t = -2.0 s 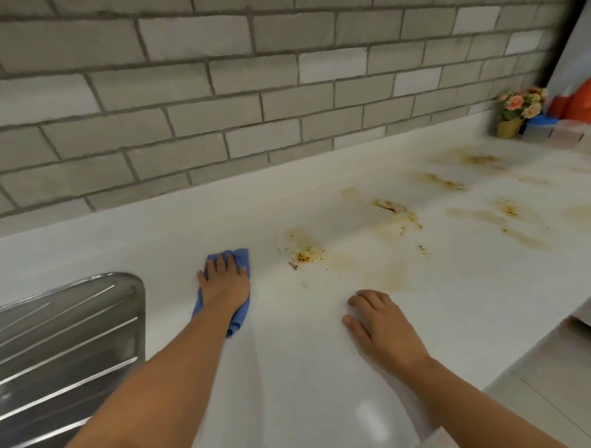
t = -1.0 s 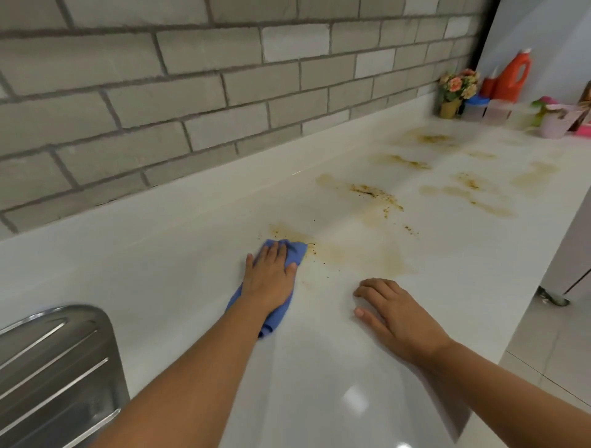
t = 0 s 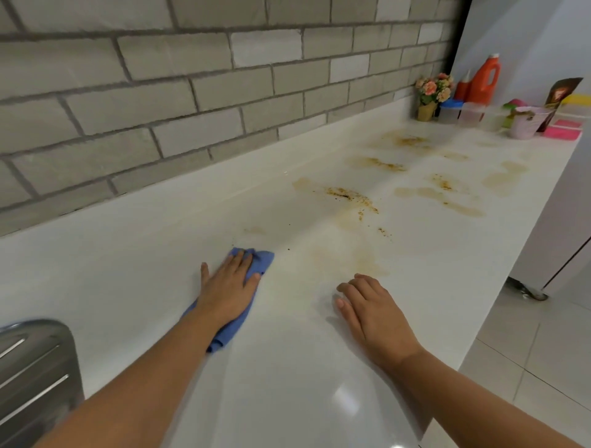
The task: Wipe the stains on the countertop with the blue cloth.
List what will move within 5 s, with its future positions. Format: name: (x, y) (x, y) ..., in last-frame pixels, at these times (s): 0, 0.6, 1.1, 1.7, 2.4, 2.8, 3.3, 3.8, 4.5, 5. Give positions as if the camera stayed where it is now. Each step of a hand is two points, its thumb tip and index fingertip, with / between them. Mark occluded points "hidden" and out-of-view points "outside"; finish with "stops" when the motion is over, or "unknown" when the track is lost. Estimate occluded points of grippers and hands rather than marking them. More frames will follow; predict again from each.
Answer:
blue cloth: (233, 296) (267, 301) (295, 288) (312, 292) (338, 279) (294, 294) (280, 286) (268, 275) (266, 232) (212, 264)
left hand: (258, 272)/(248, 250) (290, 270)/(278, 251) (314, 258)/(296, 241) (327, 259)/(302, 246) (213, 277)/(202, 261) (178, 262)/(168, 252) (175, 261)/(161, 251) (175, 261)/(158, 251) (172, 262)/(153, 249) (133, 262)/(118, 254)
right hand: (339, 293)/(335, 297) (387, 269)/(374, 269) (409, 261)/(397, 262) (418, 250)/(405, 241) (303, 269)/(305, 241) (265, 291)/(250, 274) (256, 281)/(240, 267) (240, 273)/(224, 259) (244, 222)/(234, 213) (182, 267)/(167, 262)

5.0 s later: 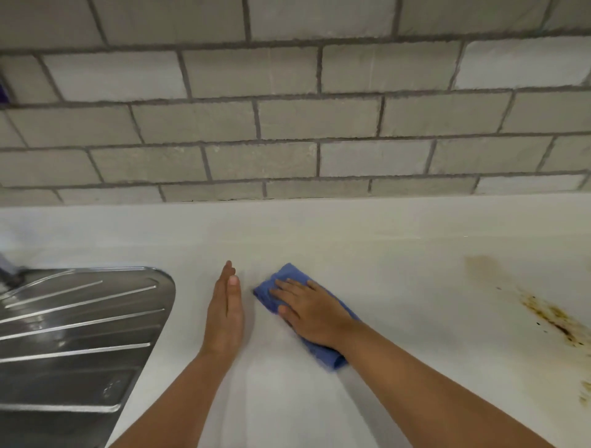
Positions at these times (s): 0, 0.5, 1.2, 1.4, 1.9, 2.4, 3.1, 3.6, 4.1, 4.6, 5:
blue cloth: (307, 315) (353, 326) outside (404, 382) outside (265, 351) (321, 270) outside (407, 308) (452, 392) outside
left hand: (235, 276)/(233, 259) (238, 277)/(237, 261) (238, 292)/(250, 270) (257, 316)/(270, 287) (360, 440)/(335, 387) (294, 326)/(281, 292) (344, 258)/(345, 238) outside/(508, 395) (437, 290)/(427, 266) (520, 381)/(504, 338) outside
right hand: (275, 304)/(270, 285) (318, 303)/(314, 280) outside/(359, 442) (380, 340)/(380, 322) (422, 399)/(411, 361) (416, 379)/(415, 354) (423, 351)/(419, 315) (574, 367)/(562, 350) outside outside outside

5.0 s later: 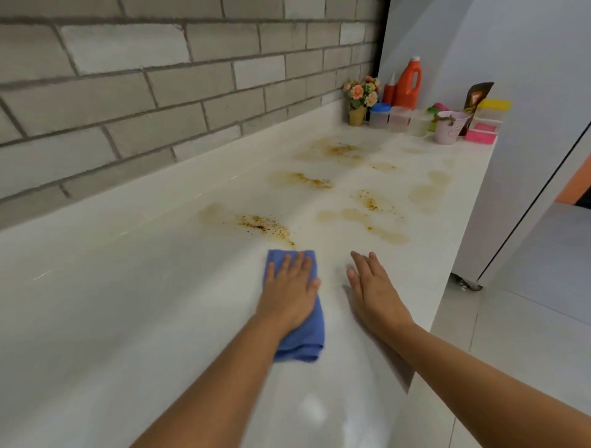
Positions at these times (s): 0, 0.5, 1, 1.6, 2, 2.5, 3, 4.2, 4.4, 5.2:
blue cloth: (295, 306) (273, 288) (295, 305) (299, 309) (328, 351) (395, 365) (393, 312) (313, 248) (299, 244) (295, 258)
left hand: (314, 274)/(306, 249) (288, 260)/(275, 241) (307, 270)/(292, 255) (308, 271)/(295, 260) (334, 297)/(320, 282) (404, 297)/(376, 282) (266, 303)/(238, 289) (198, 241)/(176, 233) (190, 247)/(169, 242) (190, 247)/(166, 241)
right hand: (350, 268)/(352, 249) (373, 265)/(365, 252) (372, 269)/(361, 256) (374, 266)/(364, 254) (375, 268)/(364, 254) (384, 262)/(369, 257) (364, 293)/(351, 267) (286, 233)/(279, 222) (273, 229)/(271, 219) (265, 240)/(252, 234)

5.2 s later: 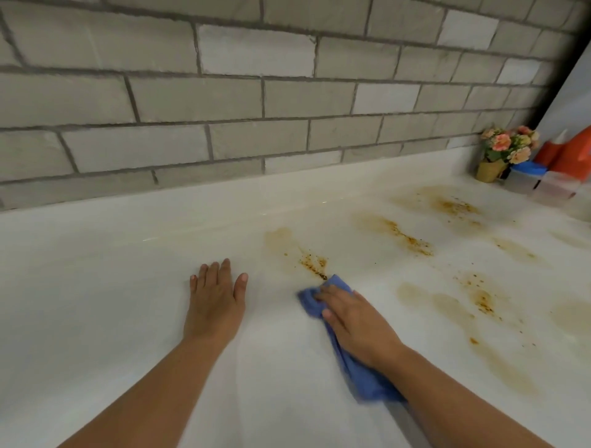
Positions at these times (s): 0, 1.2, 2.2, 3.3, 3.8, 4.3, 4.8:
blue cloth: (351, 339) (342, 313) (359, 346) (348, 298) (341, 275) (327, 304) (280, 247)
left hand: (239, 273)/(221, 255) (241, 272)/(226, 254) (239, 272)/(224, 254) (238, 273)/(223, 255) (237, 272)/(221, 253) (208, 261)/(199, 249) (200, 258)/(191, 245)
right hand: (322, 301)/(310, 284) (319, 280)/(311, 253) (333, 314)/(319, 286) (327, 268)/(321, 242) (322, 251)/(317, 240) (300, 282)/(285, 268) (249, 236)/(253, 220)

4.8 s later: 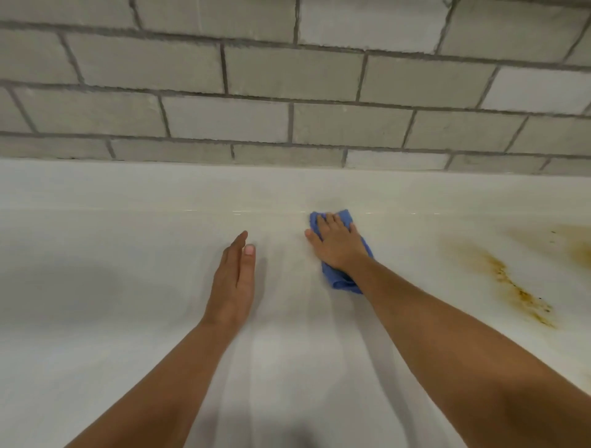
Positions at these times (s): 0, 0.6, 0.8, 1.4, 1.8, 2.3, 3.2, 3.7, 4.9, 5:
blue cloth: (341, 252) (389, 250) (313, 246) (369, 305) (362, 246) outside (314, 255) (345, 359) (531, 430) outside
left hand: (247, 244)/(245, 228) (251, 246)/(251, 229) (252, 246)/(250, 228) (254, 248)/(252, 230) (253, 247)/(253, 229) (293, 282)/(301, 263) (343, 250)/(330, 229) (383, 349)/(371, 300) outside/(570, 379) outside
right hand: (310, 232)/(320, 216) (378, 225)/(386, 227) (293, 226)/(308, 212) (350, 277)/(347, 261) (353, 223)/(357, 220) (365, 396)/(370, 355) outside outside outside outside

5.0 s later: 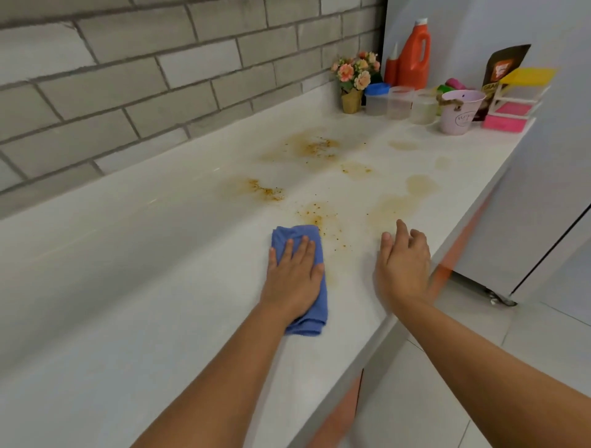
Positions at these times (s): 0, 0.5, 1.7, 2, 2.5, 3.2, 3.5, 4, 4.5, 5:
blue cloth: (299, 280) (189, 376) (329, 332) (280, 263) (339, 285) (351, 291) (329, 239) (379, 267) (392, 231) (328, 251)
left hand: (319, 260)/(309, 234) (209, 343)/(182, 318) (352, 304)/(333, 267) (299, 240)/(276, 223) (363, 264)/(343, 233) (387, 272)/(356, 238) (345, 218)/(328, 199) (410, 247)/(388, 219) (423, 204)/(393, 193) (341, 224)/(316, 210)
right hand: (389, 232)/(402, 218) (388, 235)/(400, 223) (417, 214)/(443, 202) (423, 204)/(444, 192) (425, 201)/(447, 190) (432, 200)/(451, 191) (455, 181)/(474, 181) (450, 179)/(475, 180) (451, 179)/(473, 179) (433, 169)/(440, 159)

